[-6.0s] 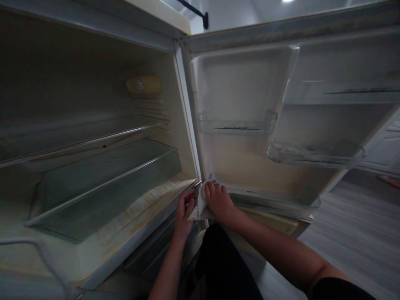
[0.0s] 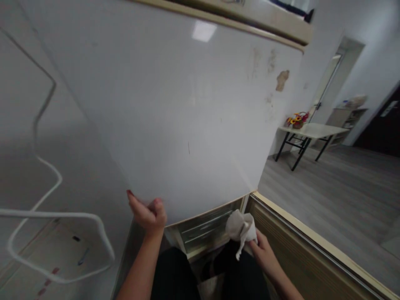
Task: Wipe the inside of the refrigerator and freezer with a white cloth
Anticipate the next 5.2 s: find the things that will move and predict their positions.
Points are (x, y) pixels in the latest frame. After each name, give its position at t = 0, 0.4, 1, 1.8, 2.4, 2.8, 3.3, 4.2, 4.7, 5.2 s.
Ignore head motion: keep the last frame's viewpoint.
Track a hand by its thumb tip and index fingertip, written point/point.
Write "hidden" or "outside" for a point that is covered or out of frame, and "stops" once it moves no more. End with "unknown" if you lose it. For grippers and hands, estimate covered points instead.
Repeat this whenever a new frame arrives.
white cloth: (241, 228) (291, 201) (290, 200) (243, 276) (254, 294) (252, 275) (253, 297) (265, 295) stops
white upper refrigerator door: (194, 112) (191, 119) (187, 128) (191, 127) stops
yellowed freezer door: (303, 254) (311, 270) (306, 260) (315, 261) stops
white freezer drawer: (201, 225) (201, 225) (201, 225) (201, 225) (201, 225) (201, 225) (201, 225) (201, 225) (210, 218) (209, 218)
right hand: (244, 239)/(238, 231) (292, 208)/(292, 208) (289, 207)/(291, 208) (242, 290)/(241, 280) (255, 280)/(247, 281) (258, 279)/(251, 280) (260, 286)/(237, 294) (273, 282)/(263, 286) (276, 283)/(263, 287) (276, 282)/(263, 287)

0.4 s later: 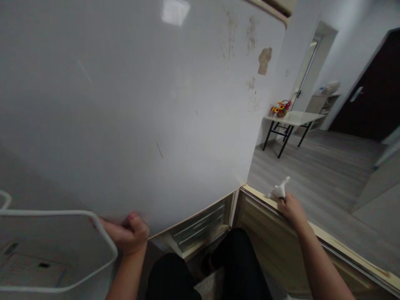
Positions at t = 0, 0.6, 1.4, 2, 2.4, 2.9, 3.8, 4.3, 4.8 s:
white cloth: (279, 190) (278, 189) (237, 275) (249, 291) (247, 272) (249, 296) (260, 284) stops
white upper refrigerator door: (163, 112) (159, 124) (164, 123) stops
yellowed freezer door: (300, 254) (295, 244) (303, 243) stops
right hand: (281, 197)/(281, 197) (278, 196)/(280, 197) (238, 289)/(236, 279) (249, 278)/(242, 278) (253, 276)/(246, 277) (255, 282)/(233, 295) (267, 270)/(258, 276) stops

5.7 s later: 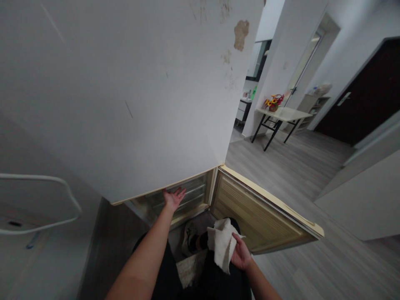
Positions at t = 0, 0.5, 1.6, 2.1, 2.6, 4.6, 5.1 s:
white cloth: (223, 242) (223, 242) (223, 243) (223, 242) (223, 243) (198, 192) (164, 205)
white freezer drawer: (177, 192) (177, 192) (177, 192) (177, 191) (181, 201) (178, 211) (182, 204)
left hand: (163, 189)/(168, 191) (160, 191)/(171, 191) (171, 187)/(175, 188) (170, 190)/(173, 192) (178, 212)/(179, 214) (182, 234)/(175, 231) (181, 236)/(174, 235)
right hand: (231, 233)/(223, 236) (231, 234)/(222, 236) (231, 234)/(222, 238) (232, 234)/(224, 238) (231, 234)/(223, 237) (184, 198)/(184, 201) (160, 217)/(162, 208)

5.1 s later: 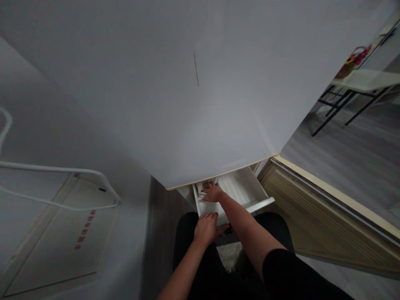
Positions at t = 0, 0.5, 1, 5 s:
white cloth: (205, 188) (207, 189) (230, 186) (193, 210)
left hand: (227, 224)/(218, 220) (228, 224)/(217, 219) (227, 223)/(218, 217) (197, 232)/(190, 224)
right hand: (202, 200)/(203, 191) (205, 197)/(206, 185) (225, 192)/(230, 179) (201, 227)/(199, 215)

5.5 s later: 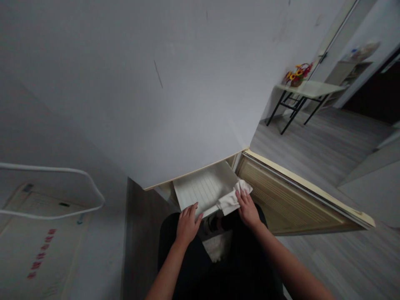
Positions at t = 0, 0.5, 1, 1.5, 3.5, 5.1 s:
white cloth: (234, 197) (229, 187) (223, 175) (233, 188) (241, 203) (231, 207)
left hand: (201, 214)/(199, 205) (203, 214)/(199, 210) (203, 214)/(199, 210) (201, 213)/(199, 210) (201, 213)/(201, 209) (202, 217)/(202, 212)
right hand: (240, 207)/(234, 194) (234, 186)/(232, 181) (224, 178)/(222, 177) (242, 194)/(237, 193) (216, 213)/(218, 208) (214, 210)/(210, 216)

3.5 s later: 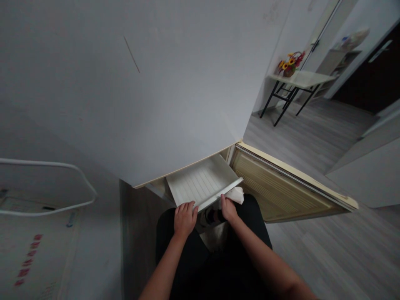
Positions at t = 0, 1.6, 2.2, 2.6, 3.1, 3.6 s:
white cloth: (235, 195) (225, 199) (241, 199) (234, 201) stops
white freezer drawer: (202, 184) (203, 184) (204, 186) (199, 180) (193, 176) (194, 172)
left hand: (196, 207)/(196, 204) (197, 211)/(197, 207) (209, 218)/(216, 204) (201, 201)/(205, 187) (196, 181)/(195, 167) (237, 205)/(234, 199)
right hand: (211, 206)/(213, 202) (209, 203)/(205, 209) (245, 208)/(242, 206) (243, 208)/(239, 203) stops

